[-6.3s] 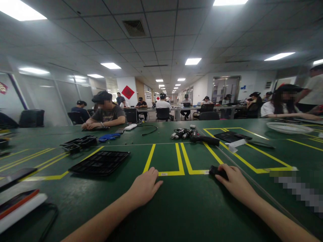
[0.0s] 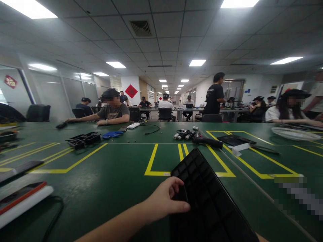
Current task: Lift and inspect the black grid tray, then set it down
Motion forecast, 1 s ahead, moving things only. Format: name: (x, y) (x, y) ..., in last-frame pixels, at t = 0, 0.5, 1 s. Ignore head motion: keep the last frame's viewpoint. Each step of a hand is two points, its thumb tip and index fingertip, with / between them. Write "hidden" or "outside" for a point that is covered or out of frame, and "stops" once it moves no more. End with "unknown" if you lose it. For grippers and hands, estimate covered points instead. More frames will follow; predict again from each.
black grid tray: (209, 202) (181, 175) hidden
left hand: (185, 206)/(183, 188) (165, 173)/(160, 168) unknown

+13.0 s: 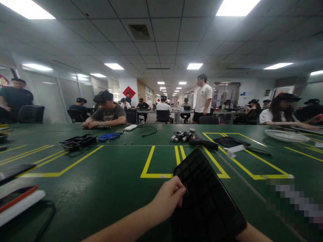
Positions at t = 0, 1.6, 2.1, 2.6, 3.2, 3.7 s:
black grid tray: (206, 196) (205, 195) (156, 159) (85, 165) (88, 164) (88, 164)
small black rectangular device: hidden hidden (214, 175) (221, 178) (222, 179) (224, 179)
left hand: (185, 190)/(183, 192) (187, 202)/(184, 183) (148, 161)/(144, 160) (96, 160)/(85, 168) (129, 177)/(135, 178) (147, 198)/(146, 197)

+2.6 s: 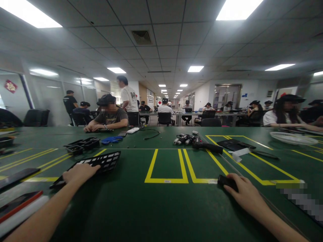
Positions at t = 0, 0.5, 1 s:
left hand: (100, 164)/(90, 172) (133, 182)/(139, 183) (152, 204)/(151, 203)
right hand: (227, 184)/(226, 178) (226, 180)/(229, 174) (236, 177)/(238, 173)

